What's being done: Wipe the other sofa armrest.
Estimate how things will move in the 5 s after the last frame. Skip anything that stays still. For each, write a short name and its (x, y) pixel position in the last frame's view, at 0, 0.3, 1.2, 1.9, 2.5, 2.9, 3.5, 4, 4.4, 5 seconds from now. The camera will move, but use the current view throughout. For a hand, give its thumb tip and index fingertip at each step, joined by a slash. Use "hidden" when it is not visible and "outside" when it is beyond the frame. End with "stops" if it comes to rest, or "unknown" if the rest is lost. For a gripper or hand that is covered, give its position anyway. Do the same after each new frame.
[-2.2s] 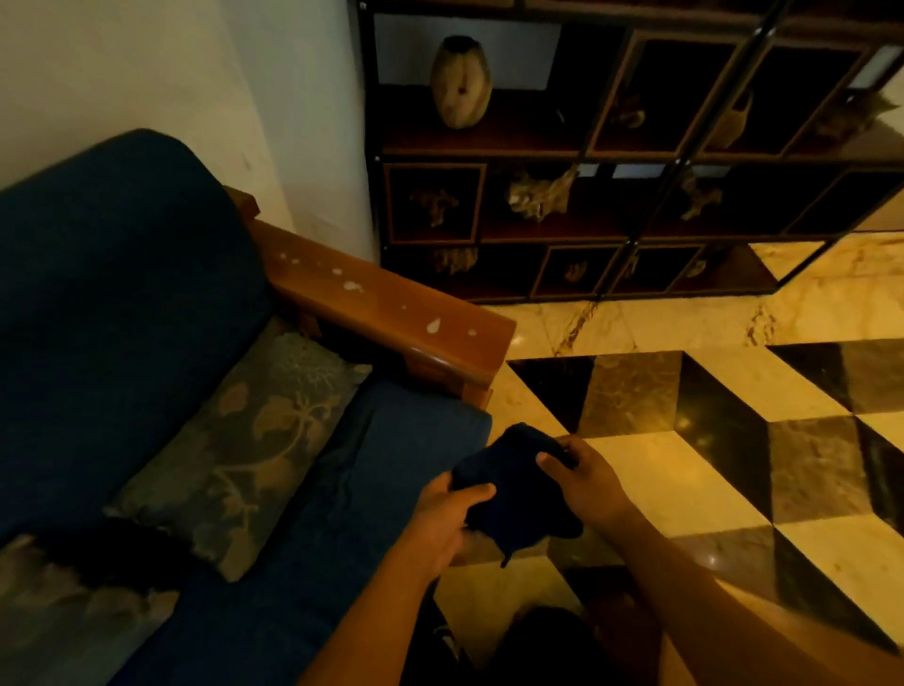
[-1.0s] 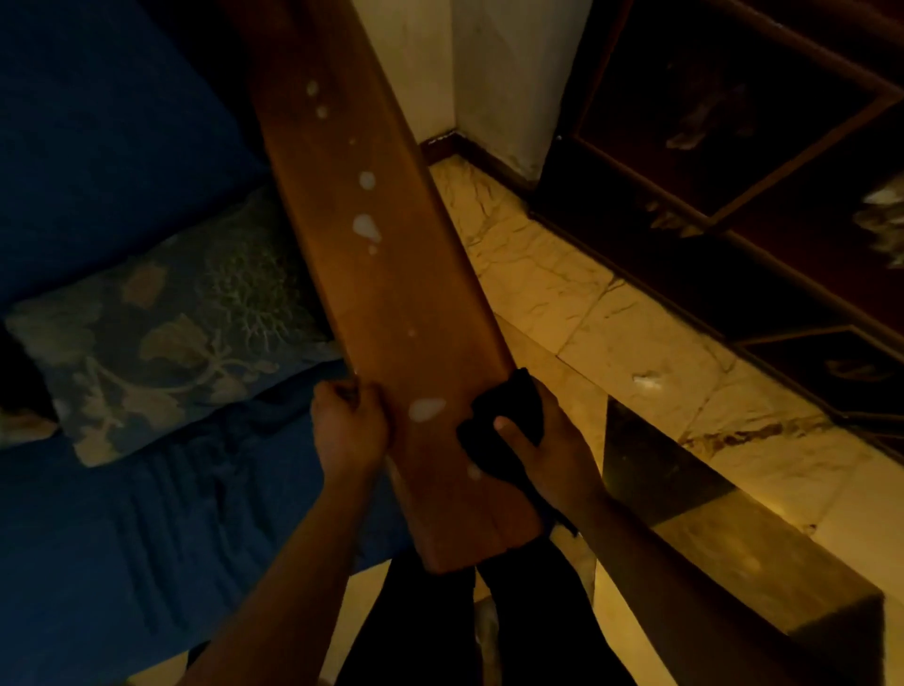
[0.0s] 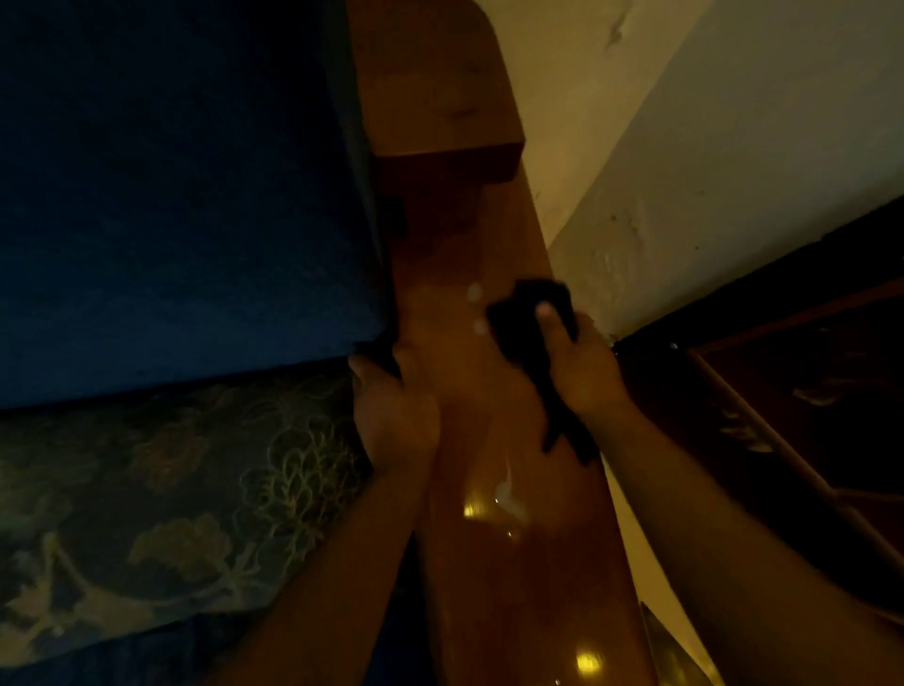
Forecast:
dark blue rag: (533, 332) (512, 235) (489, 283) (497, 406) (457, 437) (439, 557) outside (440, 576) (499, 651) (517, 685)
left hand: (395, 341)/(358, 344) (396, 346)/(367, 349) (361, 373)/(393, 364) (364, 512)/(435, 528) (363, 669)/(435, 671) outside outside outside outside outside
right hand: (537, 308)/(525, 323) (510, 211)/(520, 187) (459, 280)/(489, 234) (464, 417)/(465, 344) (401, 492)/(405, 415) (411, 622)/(435, 566) outside (413, 639)/(418, 572) outside/(496, 602) outside/(505, 638)

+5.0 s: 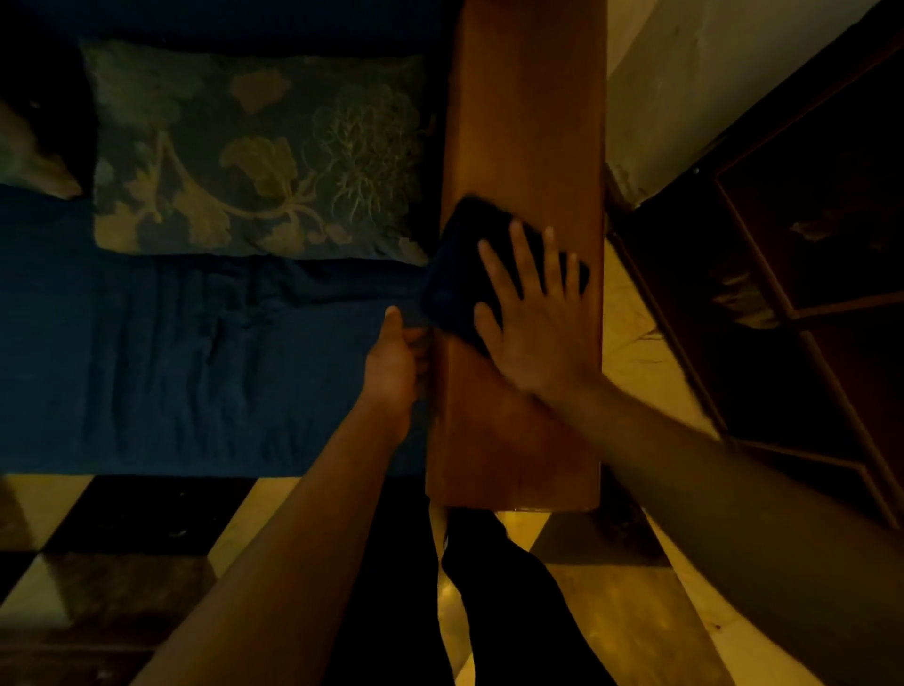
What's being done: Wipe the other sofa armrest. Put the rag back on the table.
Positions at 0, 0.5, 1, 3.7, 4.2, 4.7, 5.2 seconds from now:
dark blue rag: (494, 276) (535, 369) (572, 448) outside outside outside hidden
left hand: (396, 309)/(437, 333) (394, 386)/(439, 405) (406, 405)/(439, 419) outside unknown
right hand: (482, 301)/(493, 245) (511, 369)/(570, 328) (591, 446)/(576, 459) outside outside unknown

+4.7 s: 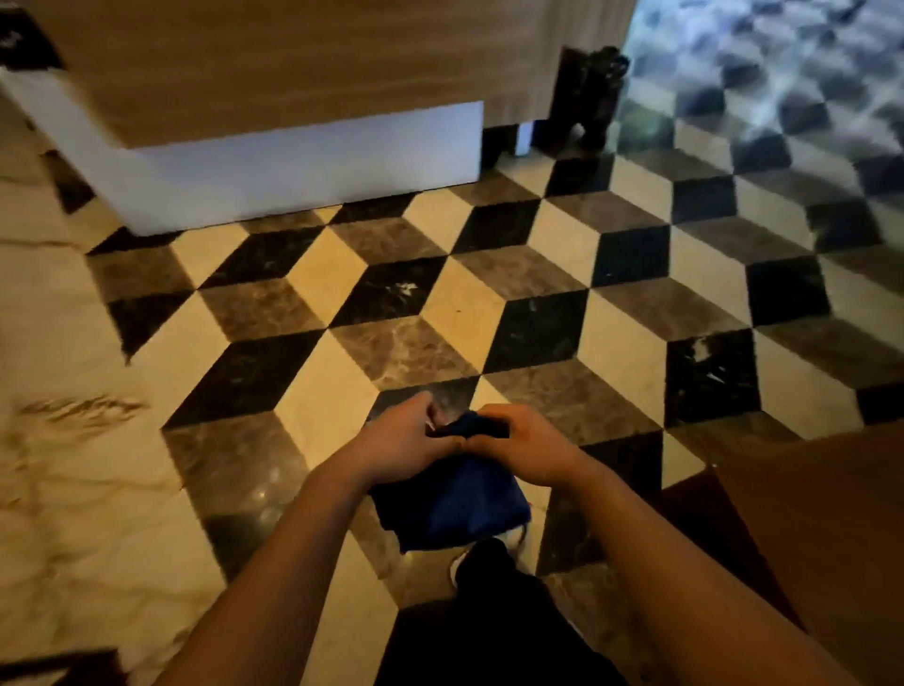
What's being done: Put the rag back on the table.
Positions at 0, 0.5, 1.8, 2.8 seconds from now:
dark blue rag: (452, 491) (691, 239) outside outside
left hand: (471, 436)/(452, 422) (658, 222)/(654, 225) outside outside
right hand: (471, 433)/(468, 428) (732, 215)/(730, 207) outside outside

